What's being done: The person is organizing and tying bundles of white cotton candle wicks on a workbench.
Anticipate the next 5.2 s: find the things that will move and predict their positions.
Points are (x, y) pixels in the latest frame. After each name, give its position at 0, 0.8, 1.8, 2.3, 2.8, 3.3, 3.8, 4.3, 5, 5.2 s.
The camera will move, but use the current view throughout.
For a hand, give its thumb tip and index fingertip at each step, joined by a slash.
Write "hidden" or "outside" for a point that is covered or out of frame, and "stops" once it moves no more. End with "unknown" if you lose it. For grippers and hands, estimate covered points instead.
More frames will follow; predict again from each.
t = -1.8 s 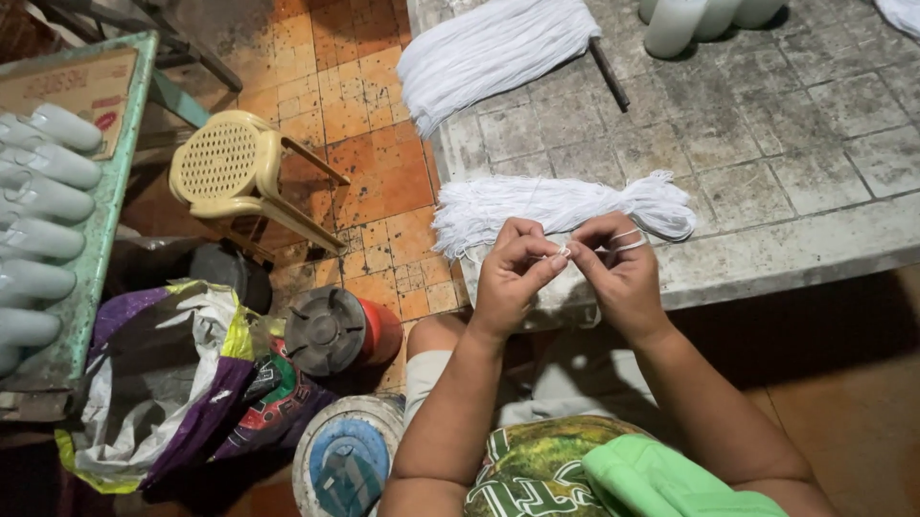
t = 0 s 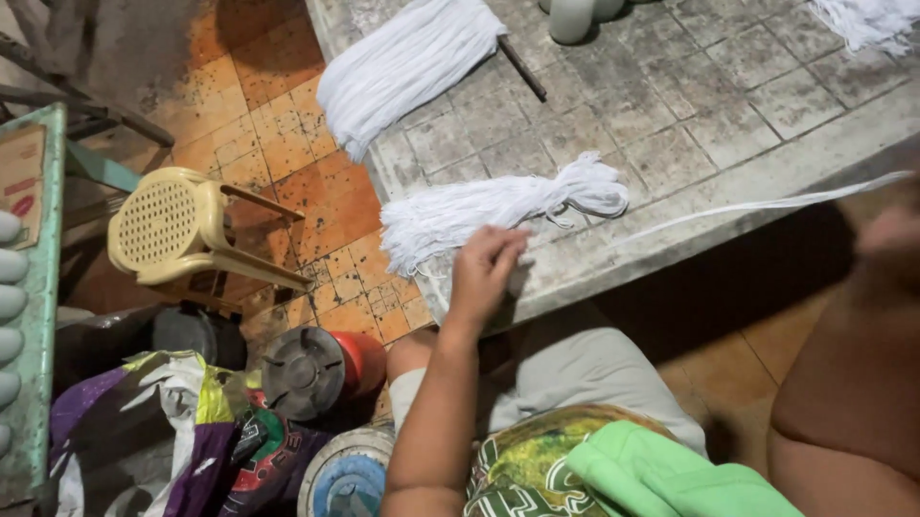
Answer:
thin bunch of white cotton wicks: hidden (651, 218) (694, 240) (705, 198) (699, 188) (701, 192) (702, 189) (704, 190) (706, 214) (584, 263)
left hand: (524, 244)/(531, 231) (534, 190)/(536, 177) (526, 216)/(520, 220) (432, 235)/(435, 231) (459, 236)/(461, 221) (463, 229)/(460, 223) (459, 227)/(454, 229) (464, 224)/(457, 230) (486, 226)/(475, 192) (567, 249)/(568, 221)

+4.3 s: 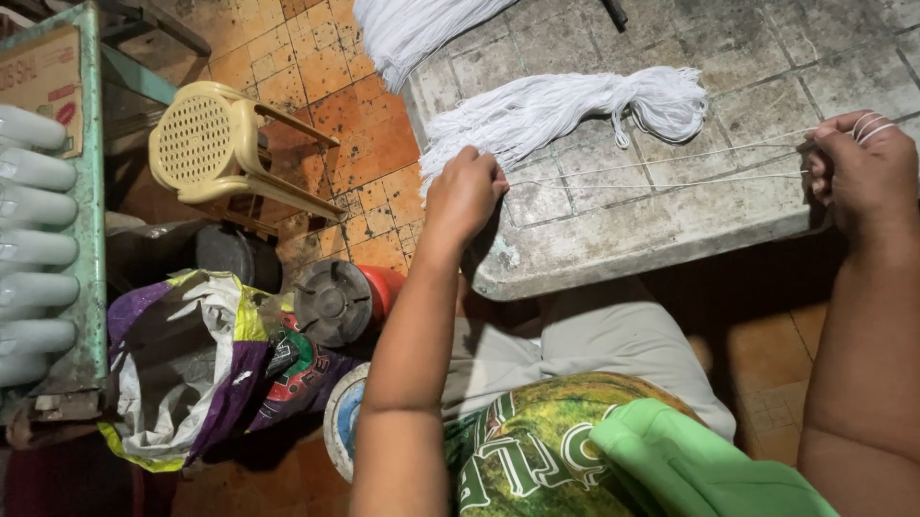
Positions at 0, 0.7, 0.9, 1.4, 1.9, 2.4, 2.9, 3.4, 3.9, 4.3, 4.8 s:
thin bunch of white cotton wicks: (808, 169) (806, 203) (641, 251) (596, 246) (600, 247) (608, 253) (623, 262) (784, 208) (785, 196) (774, 198) outside
left hand: (503, 182)/(495, 187) (529, 190)/(521, 148) (624, 235)/(631, 198) (590, 244)/(588, 229) (572, 235)/(568, 223) (581, 255)/(579, 244) (586, 254)/(585, 241) (650, 268)/(666, 266) (608, 124)/(608, 118) (599, 136)/(602, 125) (593, 134)/(596, 122)
right hand: (819, 130)/(823, 139) (785, 177)/(799, 175) (618, 240)/(621, 234) (601, 232)/(599, 223) (588, 235)/(588, 234) (594, 243)/(605, 234) (648, 240)/(640, 259) (919, 133)/(848, 59) (725, 120)/(734, 112) (703, 113)/(704, 113) outside

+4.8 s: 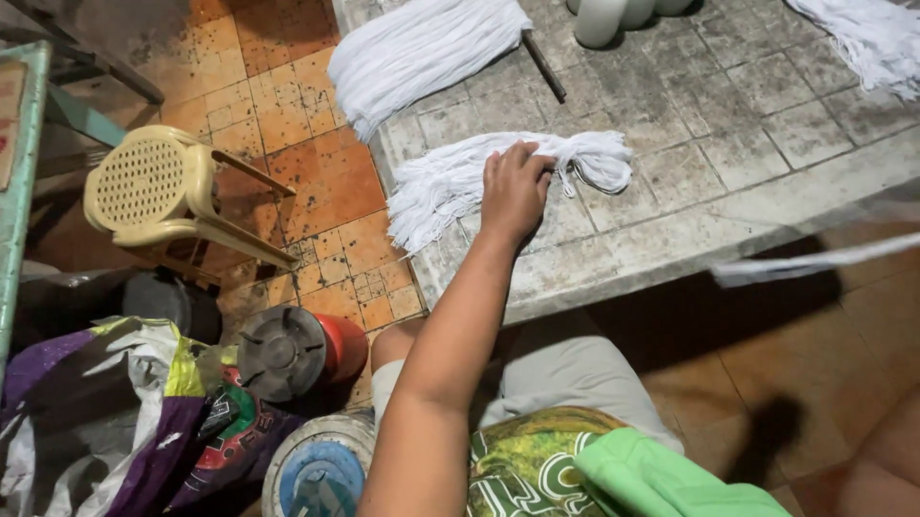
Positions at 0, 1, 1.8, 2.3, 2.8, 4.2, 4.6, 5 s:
thin bunch of white cotton wicks: (819, 261) (605, 272) (593, 272) (618, 268) (829, 294) (729, 233) (726, 238) (743, 240)
left hand: (548, 176)/(550, 167) (584, 229)/(577, 223) (576, 226)/(571, 225) (521, 212)/(532, 200) (217, 236)/(241, 218) (444, 245)/(445, 242) (488, 267)/(485, 264) (487, 273)/(479, 274)
right hand: (829, 180)/(825, 150) (594, 219)/(595, 216) (584, 223)/(584, 222) (644, 209)/(638, 206) (832, 207)/(862, 238) (739, 185)/(748, 189) (733, 188)/(743, 191) (737, 195)/(753, 188)

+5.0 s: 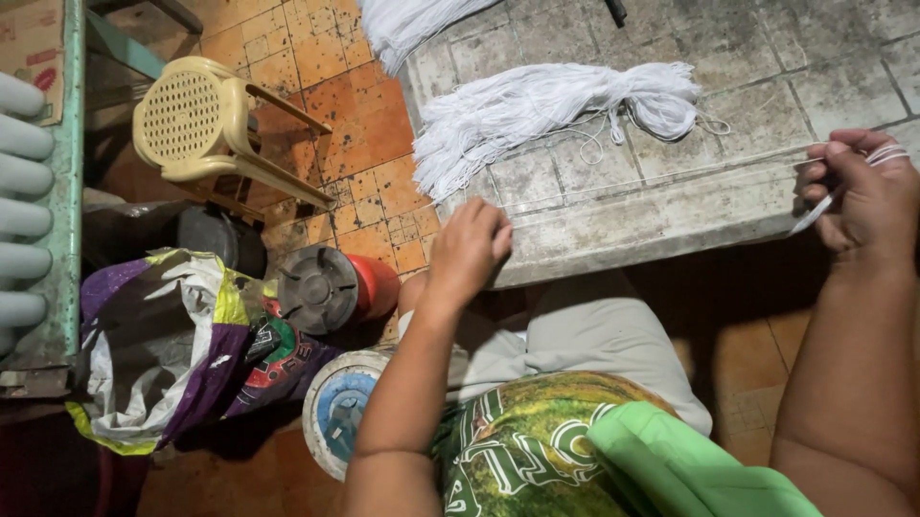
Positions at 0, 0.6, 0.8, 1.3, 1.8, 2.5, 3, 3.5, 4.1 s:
thin bunch of white cotton wicks: (819, 205) (785, 181) (794, 189) (851, 215) (657, 232) (597, 280) (626, 231) (633, 234) (724, 233)
left hand: (507, 229)/(498, 229) (474, 213)/(469, 223) (476, 211)/(469, 219) (473, 210)/(471, 198) (628, 229)/(634, 187) (614, 236)/(614, 224) (602, 219)/(600, 208) (607, 217)/(602, 204) (657, 256)/(672, 252)
right hand: (822, 146)/(846, 138) (744, 161)/(755, 156) (765, 164)/(782, 141) (878, 144)/outside (612, 222)/(650, 164) (592, 225)/(578, 216) (614, 205)/(616, 200) (628, 206)/(630, 208) (688, 247)/(859, 94)

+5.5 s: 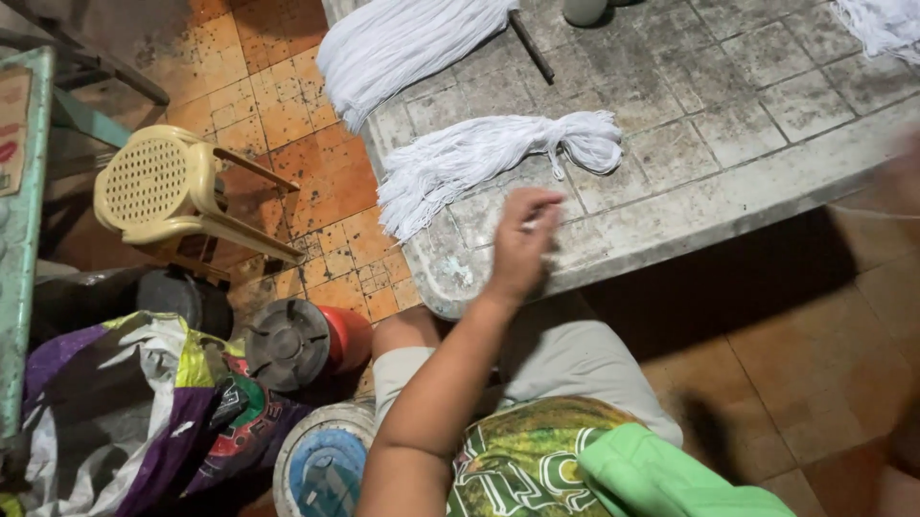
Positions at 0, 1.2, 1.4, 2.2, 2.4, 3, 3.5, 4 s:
thin bunch of white cotton wicks: (870, 213) (715, 207) (717, 208) (706, 188) (744, 207) (595, 253) (578, 247) (564, 247)
left hand: (561, 209)/(568, 199) (487, 217)/(480, 214) (475, 212)/(471, 219) (442, 239)/(433, 244) (436, 232)/(431, 236) (560, 236)/(565, 202) (554, 246)/(552, 234) (538, 233)/(533, 222)
right hand: (828, 177)/(816, 173) (712, 159)/(721, 161) (715, 156)/(721, 154) (705, 162)/(709, 156) (753, 168)/(758, 137) (557, 245)/(588, 182) (558, 237)/(562, 233) (555, 238)/(555, 234)

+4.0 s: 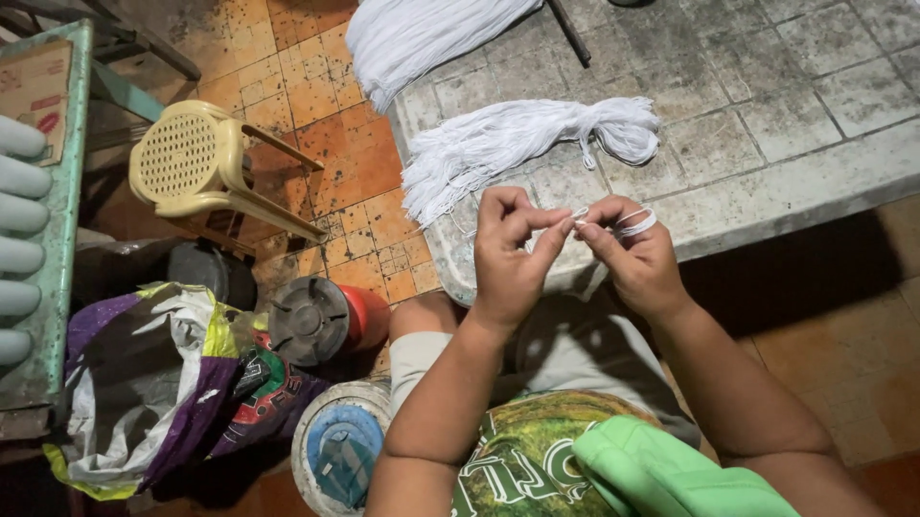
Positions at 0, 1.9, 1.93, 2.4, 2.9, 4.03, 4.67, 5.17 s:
thin bunch of white cotton wicks: (597, 237) (739, 250) (733, 265) (700, 134) (874, 237) (717, 236) (715, 237) (791, 261)
left hand: (570, 221)/(566, 209) (570, 167)/(577, 154) (562, 151)/(571, 139) (555, 155)/(552, 125) (558, 144)/(556, 118) (469, 210)/(466, 210) (509, 218)/(501, 222) (517, 220)/(502, 184)
right hand: (587, 228)/(587, 223) (763, 115)/(771, 111) (705, 125)/(714, 122) (656, 127)/(659, 126) (882, 182)/(868, 181) (777, 157)/(784, 163) (773, 158)/(777, 165) (915, 171)/(905, 175)

